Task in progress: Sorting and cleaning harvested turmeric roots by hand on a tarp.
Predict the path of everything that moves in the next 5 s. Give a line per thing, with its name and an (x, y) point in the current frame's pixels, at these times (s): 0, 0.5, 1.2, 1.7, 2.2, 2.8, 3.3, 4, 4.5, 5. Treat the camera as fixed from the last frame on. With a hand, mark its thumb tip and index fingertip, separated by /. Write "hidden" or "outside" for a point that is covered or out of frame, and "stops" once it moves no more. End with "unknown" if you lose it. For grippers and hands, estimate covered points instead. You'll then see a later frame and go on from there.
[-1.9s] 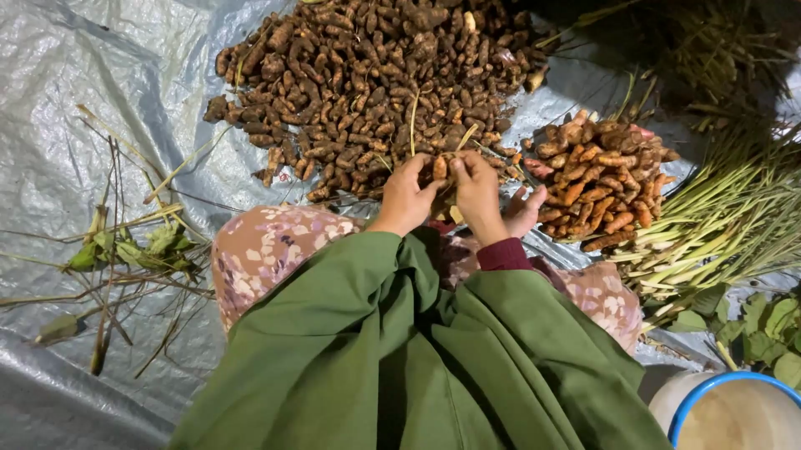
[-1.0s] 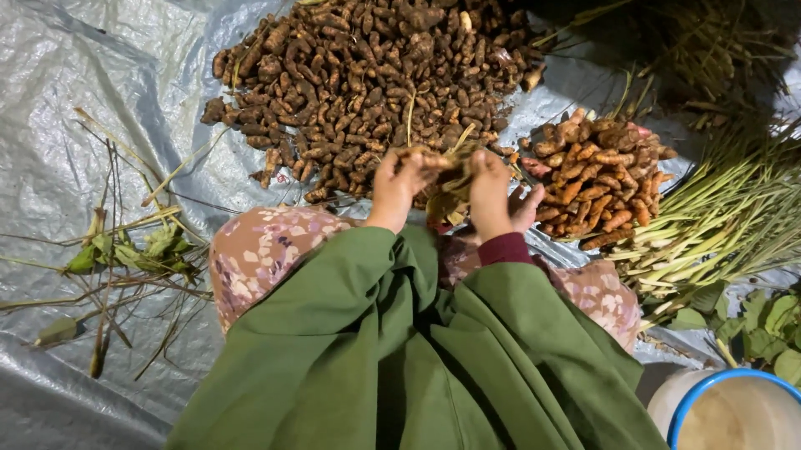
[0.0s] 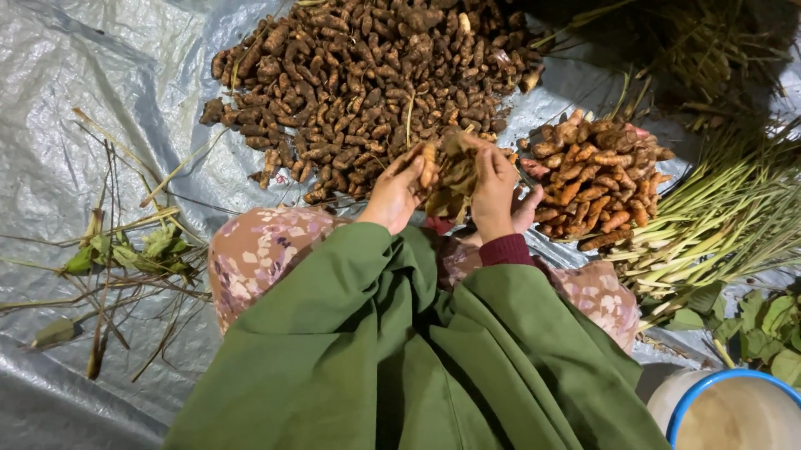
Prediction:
yellow-stained wiping cloth: (454, 179) (426, 195) (427, 198) (421, 192) (441, 202) (444, 196) (442, 197) (465, 177) (433, 200) (432, 192)
orange turmeric root: (428, 164) (418, 173) (423, 176) (414, 173) (431, 178) (433, 171) (429, 172) (423, 149) (420, 163) (418, 161)
left hand: (421, 157)/(424, 150) (409, 161)/(428, 169) (409, 158)/(426, 180) (409, 156)/(424, 152) (423, 162)/(425, 165) (441, 182)/(439, 171) (430, 176)/(434, 168) (423, 168)/(421, 152) (434, 166)/(427, 163) (430, 168)/(423, 164)
right hand: (488, 147)/(469, 138) (423, 174)/(422, 161) (433, 166)/(431, 164) (421, 170)/(417, 156) (449, 158)/(451, 145) (454, 153)/(444, 155) (447, 164)/(436, 154) (516, 133)/(487, 141) (441, 162)/(437, 165) (439, 162)/(442, 160)

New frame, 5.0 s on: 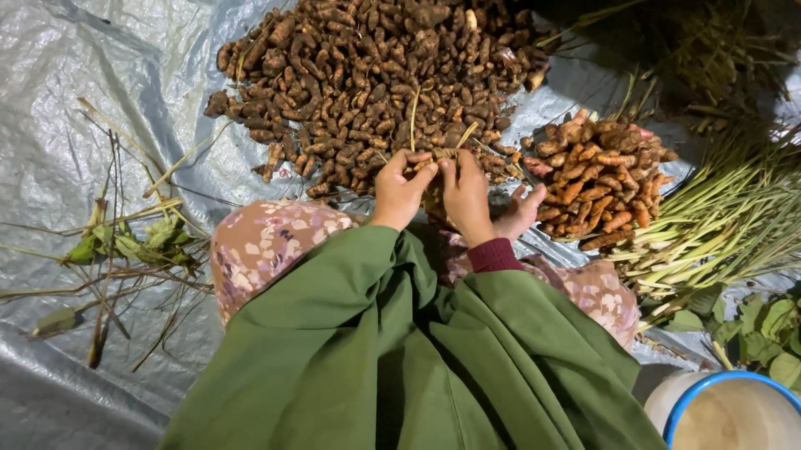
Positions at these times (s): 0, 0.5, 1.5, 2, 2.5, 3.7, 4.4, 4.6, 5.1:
yellow-stained wiping cloth: (434, 190) (436, 189) (447, 197) (434, 198) (441, 195) (425, 194) (438, 200) (450, 193) (560, 164)
orange turmeric root: (421, 159) (430, 163) (432, 171) (424, 175) (420, 174) (423, 169) (429, 168) (431, 168) hidden
left hand: (433, 166)/(426, 162) (438, 169)/(430, 160) (421, 154)/(413, 150) (415, 152)/(394, 156) (404, 150)/(389, 152) (412, 151)/(429, 190) (415, 149)/(434, 155) (401, 147)/(416, 138) (428, 160)/(425, 148)
right hand: (442, 160)/(445, 159) (445, 166)/(452, 149) (457, 157)/(446, 178) (425, 170)/(428, 167) (441, 166)/(442, 176) (427, 173)/(424, 168) (439, 167)/(439, 178) (453, 161)/(451, 159) (609, 167)/(599, 163)

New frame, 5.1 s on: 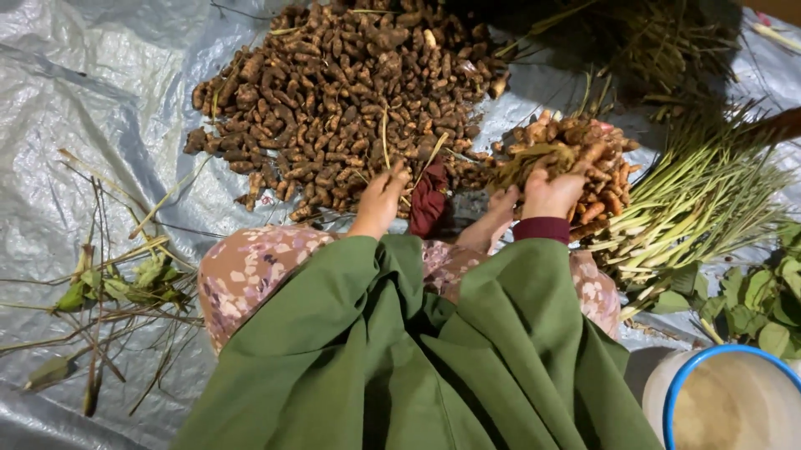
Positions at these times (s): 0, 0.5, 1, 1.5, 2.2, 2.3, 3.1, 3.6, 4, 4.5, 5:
yellow-stained wiping cloth: (536, 164) (425, 193) (384, 187) (436, 182) (460, 169) (463, 171) (450, 179) (394, 191) (409, 189) (407, 185) (410, 182)
small brown turmeric root: hidden hidden hidden hidden hidden hidden (358, 157) (385, 193) (404, 194) stops
left hand: (403, 171)/(401, 159) (415, 204)/(399, 179) (366, 174)/(355, 165) (374, 186)/(375, 162) (402, 213)/(395, 194) (375, 185)/(368, 172) (351, 148)/(354, 139) (401, 202)/(399, 193) stops
right hand: (582, 162)/(572, 159) (426, 198)/(451, 164) (422, 199)/(434, 177) (471, 166)/(468, 160) (507, 140)/(489, 139) (502, 135)/(484, 133) (479, 149)/(482, 145) (394, 199)/(391, 182) (421, 178)/(415, 185) (411, 179)/(410, 183) (415, 176)/(415, 177)

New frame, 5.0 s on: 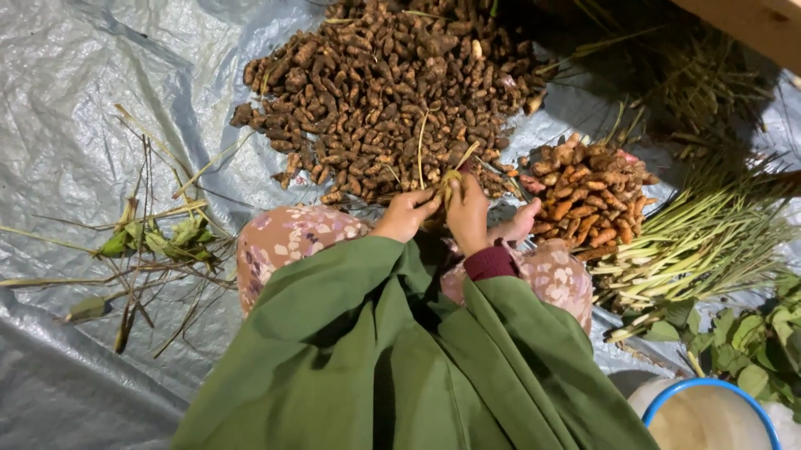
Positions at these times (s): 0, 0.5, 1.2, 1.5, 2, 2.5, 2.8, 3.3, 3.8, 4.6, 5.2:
yellow-stained wiping cloth: (449, 186) (454, 188) (450, 197) (443, 189) (456, 190) (448, 205) (444, 190) (448, 187) (447, 191) (452, 206) (451, 210)
right hand: (456, 181)/(454, 182) (451, 188)/(450, 182) (459, 184)/(457, 183) (441, 189)/(441, 184) (467, 175)/(455, 174) (467, 176)/(459, 178) (437, 193)/(438, 181) (442, 191)/(446, 184) (464, 184)/(449, 184) stops

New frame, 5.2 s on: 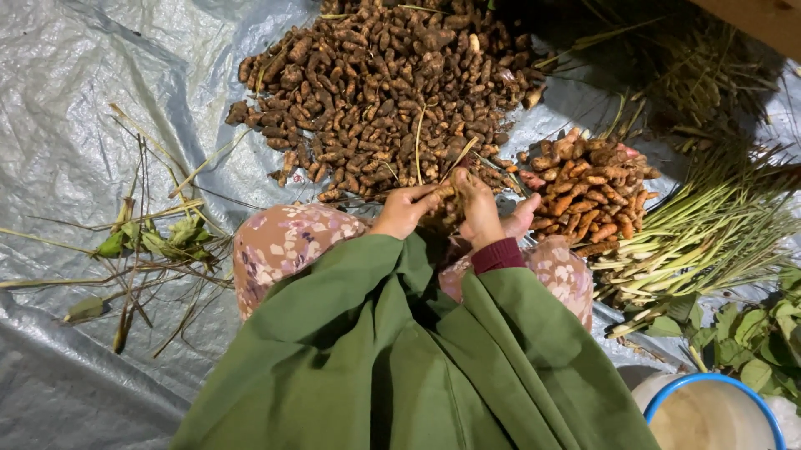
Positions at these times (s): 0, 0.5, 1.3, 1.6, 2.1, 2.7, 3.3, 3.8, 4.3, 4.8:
yellow-stained wiping cloth: (448, 204) (436, 188) (445, 208) (440, 193) (434, 186) (435, 185) (433, 192) (441, 195) (434, 190) (428, 196)
small brown turmeric root: (446, 190) (426, 184) (444, 189) (432, 183) (423, 183) (427, 187) (424, 185) (432, 184) (425, 180) (416, 173)
left hand: (440, 196)/(439, 188) (427, 189)/(431, 184) (444, 197)/(440, 186) (438, 194)/(432, 185) (425, 187)/(428, 179) (427, 186)/(429, 183) (424, 187)/(427, 188) (439, 192)/(437, 190) (431, 187)/(431, 182) (423, 180)/(425, 171)
right hand: (462, 171)/(453, 173) (427, 191)/(430, 176) (460, 170)/(451, 178) (439, 181)/(438, 180) (427, 186)/(430, 175) (428, 186)/(427, 174) (436, 180)/(434, 177) (446, 178)/(440, 178) (436, 180)/(431, 176) (445, 174)/(435, 173)

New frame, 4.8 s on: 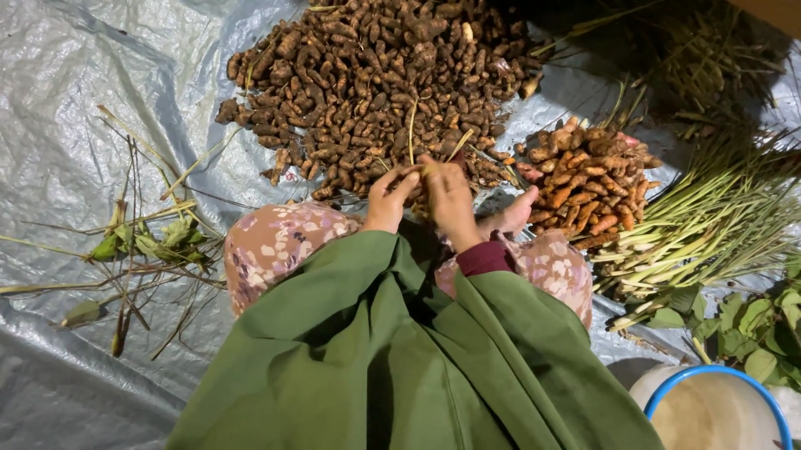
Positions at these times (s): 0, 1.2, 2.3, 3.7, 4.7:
yellow-stained wiping cloth: (423, 194) (434, 193) (512, 168) (426, 185) (423, 185)
left hand: (418, 178)/(420, 169) (416, 175)/(413, 164) (370, 149)/(359, 137) (422, 189)/(416, 180) (421, 191)/(413, 187)
right hand: (439, 171)/(430, 170) (425, 183)/(431, 180) (547, 159)/(542, 155) (427, 176)/(425, 168) (427, 171)/(424, 166)

